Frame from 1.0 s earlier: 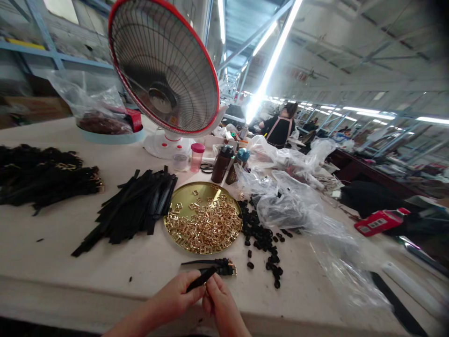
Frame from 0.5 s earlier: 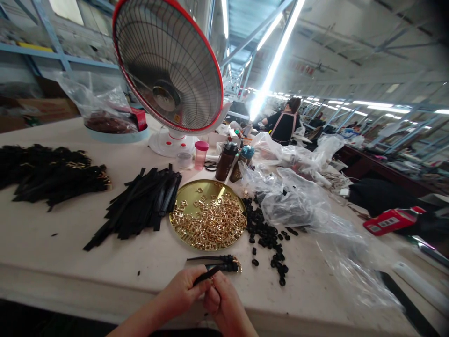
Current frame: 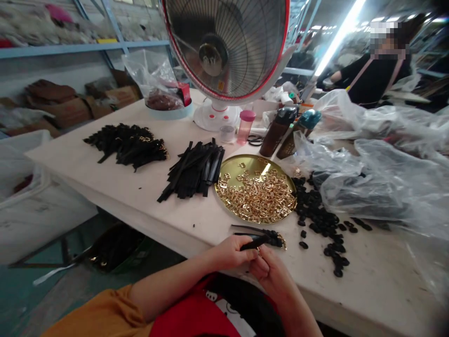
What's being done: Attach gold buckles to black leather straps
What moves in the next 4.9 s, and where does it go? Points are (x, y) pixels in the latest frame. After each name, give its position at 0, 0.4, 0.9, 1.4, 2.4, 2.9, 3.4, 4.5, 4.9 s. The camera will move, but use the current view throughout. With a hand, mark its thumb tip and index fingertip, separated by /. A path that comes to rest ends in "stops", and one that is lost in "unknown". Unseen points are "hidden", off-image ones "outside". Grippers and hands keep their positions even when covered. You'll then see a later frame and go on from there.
black leather strap: (253, 244) (253, 245) (251, 239) (253, 233) (255, 244) (253, 246) (262, 248) (266, 245) (262, 241)
gold buckle: hidden hidden (257, 249) (256, 247) (253, 248) (253, 254) (250, 249) (283, 242) hidden
small black keeper loop: hidden hidden hidden hidden hidden hidden hidden (297, 239) (278, 236)
left hand: (261, 255)/(256, 257) (261, 257)/(259, 259) (254, 251)/(258, 253) (253, 239)/(252, 248) (253, 250)/(250, 254) (252, 249)/(250, 254) (255, 251)/(250, 256) (262, 251)/(262, 255) (262, 245)/(261, 252)
right hand: (259, 244)/(261, 257) (259, 243)/(261, 258) (257, 245)/(254, 241) (260, 243)/(257, 236) (254, 248)/(252, 252) (258, 246)/(258, 255) (256, 251)/(256, 248) (298, 240)/(297, 242) (283, 237)/(284, 233)

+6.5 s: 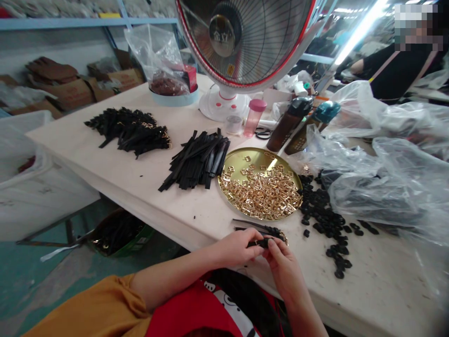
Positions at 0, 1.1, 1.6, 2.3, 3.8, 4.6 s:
black leather strap: (260, 243) (252, 251) (252, 254) (253, 261) stops
gold buckle: (272, 242) (265, 251) (272, 256) (275, 264) stops
small black keeper loop: (266, 243) (258, 252) (257, 255) (257, 262) stops
left hand: (260, 249)/(264, 246) (249, 257)/(247, 252) (253, 266)/(255, 249) (250, 267)/(261, 263) (251, 269)/(246, 276) (254, 275)/(247, 282)
right hand: (271, 242)/(266, 239) (263, 250)/(256, 248) (260, 251)/(260, 249) (261, 258)/(261, 262) (262, 260)/(259, 263) (262, 259)/(257, 258)

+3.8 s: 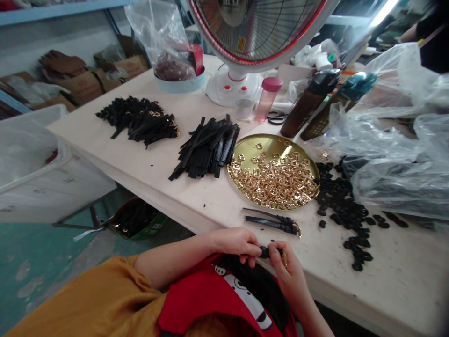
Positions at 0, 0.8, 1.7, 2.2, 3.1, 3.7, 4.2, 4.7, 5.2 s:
black leather strap: (263, 252) (265, 251) (282, 227) (274, 223) stops
gold buckle: (285, 258) (287, 256) (299, 224) (299, 232) stops
small black keeper loop: (266, 252) (268, 251) (290, 227) (285, 227) hidden hidden hidden hidden hidden
black leather strap: hidden hidden hidden hidden (269, 243) (268, 241) (274, 228) (272, 234) (267, 211)
small black keeper loop: hidden hidden hidden hidden (320, 210) (307, 216) (285, 226) (283, 234) hidden
left hand: (261, 256)/(256, 263) (265, 262)/(257, 268) (284, 223)/(273, 216) (215, 152)/(214, 150) (280, 246)/(289, 243) (282, 240)/(292, 236) (272, 232)/(272, 241) (268, 243)/(280, 237) (267, 214)/(267, 220)
right hand: (272, 248)/(270, 251) (273, 247)/(267, 246) (297, 222)/(295, 219) (301, 224)/(299, 222) (322, 214)/(320, 211) (311, 215)/(310, 216) (289, 228)/(288, 222) (285, 232)/(284, 228) (302, 197)/(303, 199)

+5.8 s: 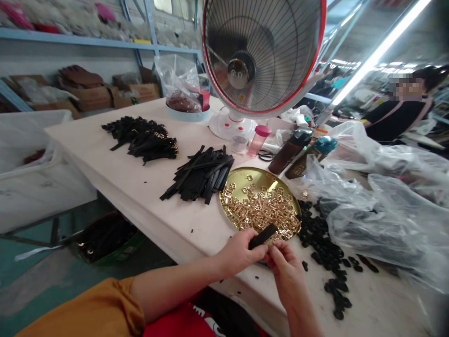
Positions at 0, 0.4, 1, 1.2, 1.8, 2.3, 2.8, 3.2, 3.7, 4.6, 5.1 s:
black leather strap: (260, 239) (252, 240) (257, 261) (256, 261) (254, 262) (259, 265) (264, 274) (265, 268) (267, 266) (259, 257) (261, 262)
gold buckle: (272, 244) (254, 261) (270, 255) (268, 258) (260, 260) (255, 268) (257, 271) (256, 266) (282, 263) hidden hidden
small black keeper loop: hidden hidden hidden hidden hidden hidden hidden hidden hidden (275, 259) (267, 263)
left hand: (266, 250)/(262, 246) (255, 252)/(253, 254) (253, 263)/(253, 272) (254, 267)/(254, 272) (253, 269)/(253, 272) (258, 271)/(253, 275) (258, 276)/(256, 279) (265, 275)/(254, 275) (266, 274)/(269, 264) (265, 261)/(264, 266) (261, 267)/(260, 275)
right hand: (272, 245)/(272, 245) (254, 270)/(254, 270) (273, 260)/(274, 252) (267, 262)/(267, 259) (265, 264)/(261, 257) (265, 265)/(261, 277) (262, 275)/(262, 276) (262, 268)/(259, 266) (285, 273)/(273, 273) (280, 256)/(276, 258) (269, 265)/(267, 260)

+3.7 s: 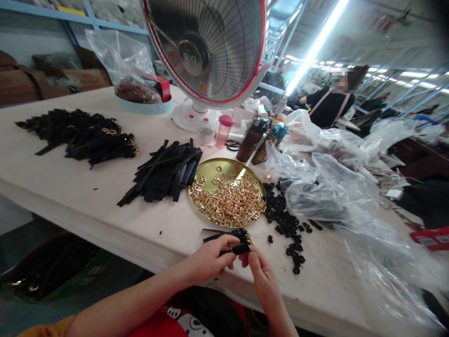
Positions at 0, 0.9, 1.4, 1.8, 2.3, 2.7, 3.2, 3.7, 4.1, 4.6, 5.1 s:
black leather strap: (237, 250) (229, 244) (231, 248) (233, 251) (228, 262) (227, 262) (221, 269) (224, 278) (223, 285) (225, 295) (223, 291)
gold buckle: (250, 243) hidden hidden (226, 252) (231, 258) (236, 263) (241, 269) (243, 276) (244, 282) (247, 290) (245, 294)
small black keeper loop: hidden (243, 241) (237, 247) (236, 250) (231, 265) (234, 261) (224, 269) hidden hidden hidden hidden
left hand: (236, 258)/(239, 248) (234, 246)/(234, 251) (231, 252)/(231, 260) (226, 254)/(231, 245) (225, 263)/(223, 256) (220, 269)/(218, 262) (219, 279)/(223, 270) (222, 284)/(227, 284) (218, 290)/(227, 287) (218, 297)/(229, 295) (219, 285)/(214, 302)
right hand: (252, 252)/(243, 255) (247, 238)/(244, 240) (238, 248)/(238, 244) (240, 248)/(232, 246) (230, 261)/(223, 261) (237, 256)/(230, 257) (227, 265)/(228, 265) (227, 275)/(228, 279) (227, 281)/(228, 287) (230, 289)/(231, 297) (223, 298)/(224, 307)

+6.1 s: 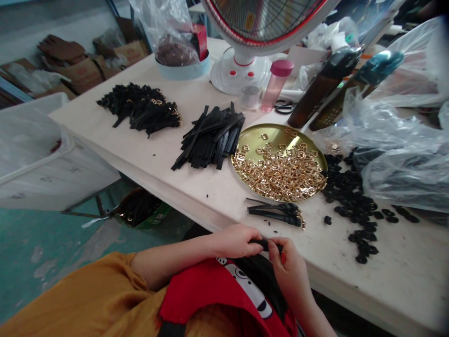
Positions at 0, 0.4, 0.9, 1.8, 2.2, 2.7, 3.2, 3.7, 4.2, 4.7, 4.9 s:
black leather strap: (262, 243) (265, 242) (266, 243) (263, 236) (263, 229) (263, 233) (263, 233) (263, 240) (262, 240) (265, 240) (261, 244)
small black keeper loop: (267, 244) (269, 244) (269, 244) (266, 238) (268, 233) (267, 236) (267, 236) (266, 240) (266, 243) (267, 241) (263, 245)
left hand: (260, 250)/(260, 251) (266, 249)/(261, 252) (266, 249)/(261, 253) (263, 242)/(263, 236) (263, 235)/(263, 232) (265, 240)/(262, 242) (266, 238)/(263, 239) (267, 239)/(262, 245) (266, 241)/(263, 244) (266, 236)/(265, 234) (258, 246)/(254, 252)
right hand: (270, 243)/(271, 244) (273, 240)/(272, 243) (274, 244)/(269, 242) (270, 241)/(268, 236) (271, 236)/(271, 231) (269, 238)/(272, 237) (271, 238)/(272, 238) (269, 240)/(271, 241) (269, 241)/(265, 243) (269, 239)/(268, 243) (265, 243)/(266, 246)

